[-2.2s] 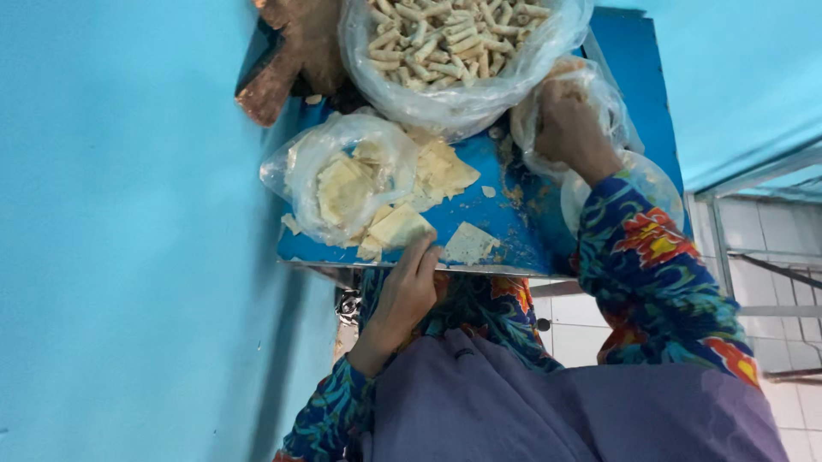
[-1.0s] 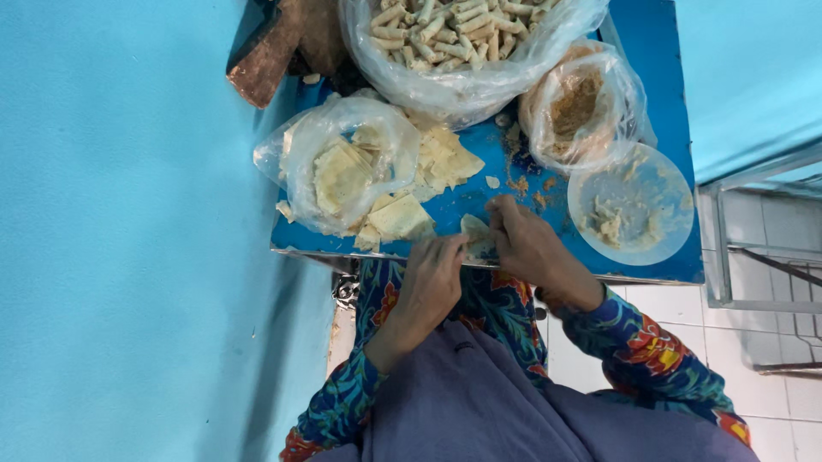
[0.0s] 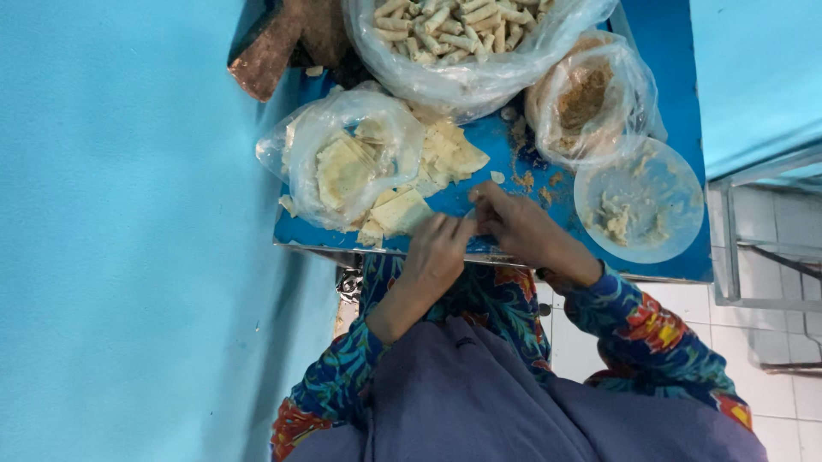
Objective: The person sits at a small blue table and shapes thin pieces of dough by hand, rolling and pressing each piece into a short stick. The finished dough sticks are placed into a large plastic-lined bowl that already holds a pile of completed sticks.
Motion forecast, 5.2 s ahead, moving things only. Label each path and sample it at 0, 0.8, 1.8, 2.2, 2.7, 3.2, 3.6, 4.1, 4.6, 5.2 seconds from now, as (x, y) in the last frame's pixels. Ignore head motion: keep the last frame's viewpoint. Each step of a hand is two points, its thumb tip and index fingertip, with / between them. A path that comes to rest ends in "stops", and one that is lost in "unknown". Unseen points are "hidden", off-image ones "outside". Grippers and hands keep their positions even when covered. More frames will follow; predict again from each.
thin square dough sheet: hidden hidden hidden (407, 215) (412, 203) (433, 181) (464, 218) (480, 232) stops
left hand: (462, 236)/(470, 223) (463, 225)/(461, 223) (464, 234)/(450, 194) (392, 256)/(400, 237) (394, 254)/(405, 229) (409, 249)/(404, 224) (435, 251)/(429, 231) (459, 262)/(451, 250) (467, 270)/(471, 246) (468, 266)/(473, 246)
right hand: (477, 229)/(475, 202) (487, 228)/(477, 200) (485, 244)/(479, 185) (561, 106)/(584, 83) (426, 214)/(427, 173) (464, 176)/(475, 134) (476, 239)/(465, 212) (628, 243)/(624, 208) (627, 276)/(630, 246) (490, 236)/(469, 208)

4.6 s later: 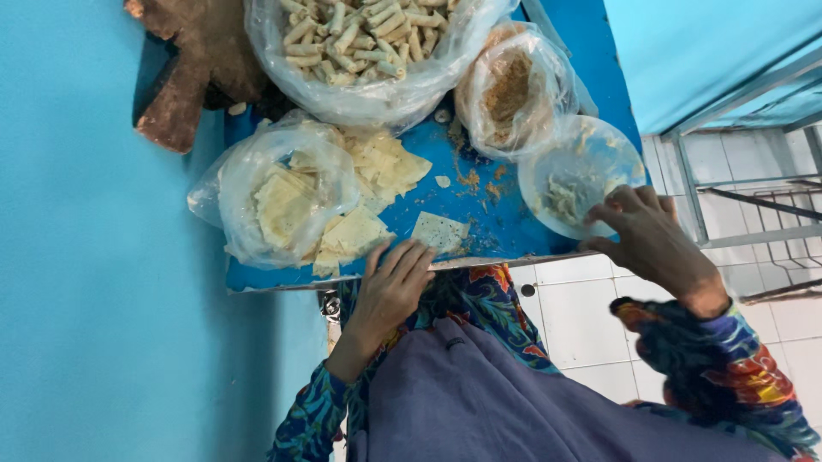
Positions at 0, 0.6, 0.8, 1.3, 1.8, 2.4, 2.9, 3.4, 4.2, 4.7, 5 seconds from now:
left hand: (433, 274)/(433, 250) (433, 270)/(434, 250) (433, 268)/(434, 249) (433, 268)/(433, 252) (432, 265)/(435, 247) (414, 257)/(419, 240) (415, 250)/(406, 246) (420, 247)/(415, 246) (426, 255)/(430, 244) (427, 251)/(429, 236) (426, 238)/(426, 234)
right hand: (588, 250)/(586, 220) (449, 236)/(422, 213) (465, 221)/(448, 206) (446, 243)/(426, 214) (515, 97)/(509, 79) (499, 89)/(508, 52) (451, 261)/(426, 240) (464, 224)/(462, 202) (450, 265)/(446, 235) (440, 237)/(428, 213) (441, 237)/(434, 214)

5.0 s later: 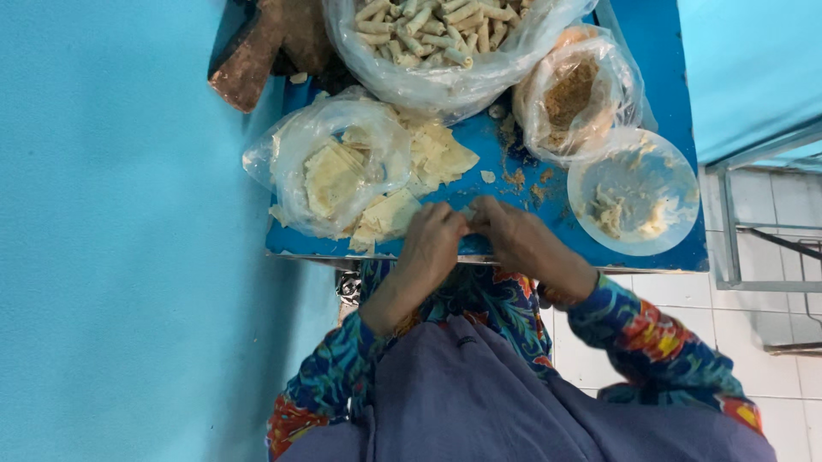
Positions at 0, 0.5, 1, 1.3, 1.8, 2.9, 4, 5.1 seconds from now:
thin square dough sheet: (467, 217) (468, 214) (468, 222) (464, 209) (492, 67) hidden hidden hidden
thin square dough sheet: hidden hidden hidden hidden hidden (477, 195) (470, 198) (470, 230)
left hand: (460, 231)/(461, 227) (454, 239)/(459, 225) (456, 246)/(459, 223) (469, 229)/(454, 191) (389, 235)/(386, 219) (455, 257)/(449, 239) (456, 181)/(456, 176) (455, 250)/(455, 235)
right hand: (477, 232)/(475, 208) (479, 232)/(474, 206) (486, 248)/(474, 212) (480, 243)/(472, 189) (497, 124)/(494, 78) (481, 180)/(484, 149) (479, 196)/(484, 138) (627, 267)/(617, 228)

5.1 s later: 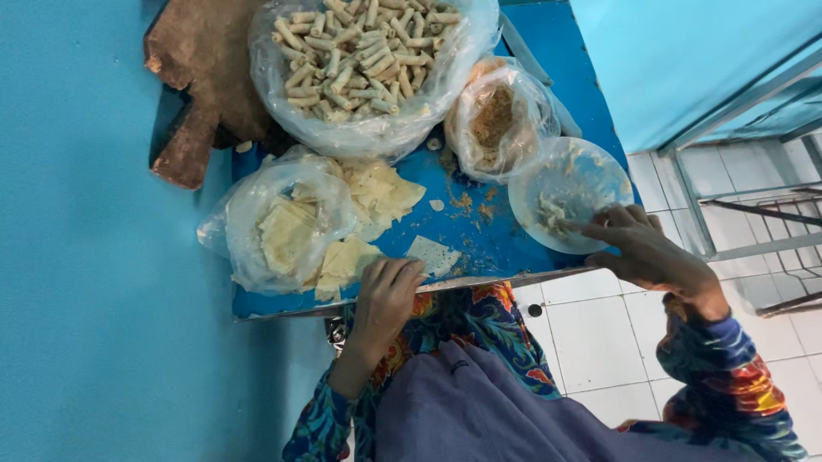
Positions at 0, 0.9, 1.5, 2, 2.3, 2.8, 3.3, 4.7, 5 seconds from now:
right hand: (589, 263)/(572, 228) (596, 261)/(582, 233) (462, 256)/(427, 244) (455, 254)/(430, 235) (470, 240)/(437, 233) (457, 260)/(425, 243) (490, 128)/(482, 110) (456, 257)/(455, 234) (453, 255)/(452, 236)

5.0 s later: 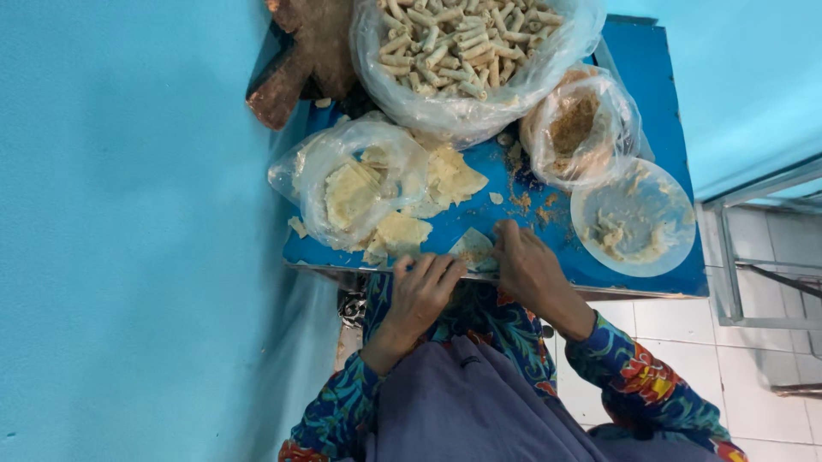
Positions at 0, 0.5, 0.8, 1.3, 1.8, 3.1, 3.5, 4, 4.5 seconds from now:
left hand: (458, 271)/(461, 264) (457, 273)/(464, 261) (457, 276)/(465, 262) (462, 277)/(470, 262) (458, 264)/(468, 256) (460, 255)/(465, 252) (460, 259)/(464, 250) (458, 269)/(464, 255) (463, 256)/(448, 221)
right hand: (496, 253)/(500, 234) (497, 250)/(494, 220) (497, 252)/(491, 224) (495, 253)/(487, 218) (485, 264)/(475, 219) (480, 252)/(475, 208) (489, 267)/(478, 223) (484, 260)/(479, 223) (485, 256)/(470, 205)

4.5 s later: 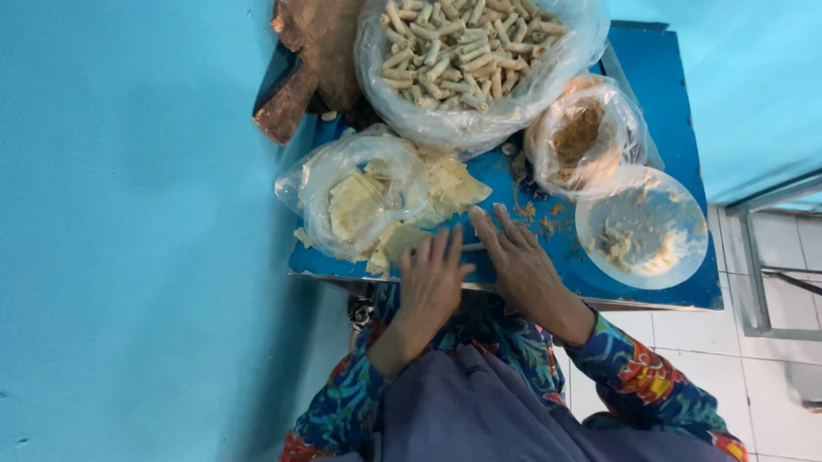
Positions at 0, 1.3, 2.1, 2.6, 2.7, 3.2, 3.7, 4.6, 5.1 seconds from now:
thin square dough sheet: hidden (429, 240) (453, 258) (481, 269) (481, 269) (481, 269) (477, 268) (477, 265) (485, 263)
left hand: (469, 264)/(453, 229) (436, 256)/(434, 250) (449, 285)/(444, 267) (474, 298)/(475, 275) (472, 298)/(473, 274) (464, 300)/(466, 279) (470, 295)/(470, 278) stops
right hand: (490, 264)/(475, 214) (459, 262)/(454, 218) (482, 273)/(468, 227) (639, 308)/(637, 254) (648, 310)/(642, 263) (652, 302)/(648, 274) (496, 280)/(473, 249) (502, 282)/(476, 254) (568, 140)/(570, 121)

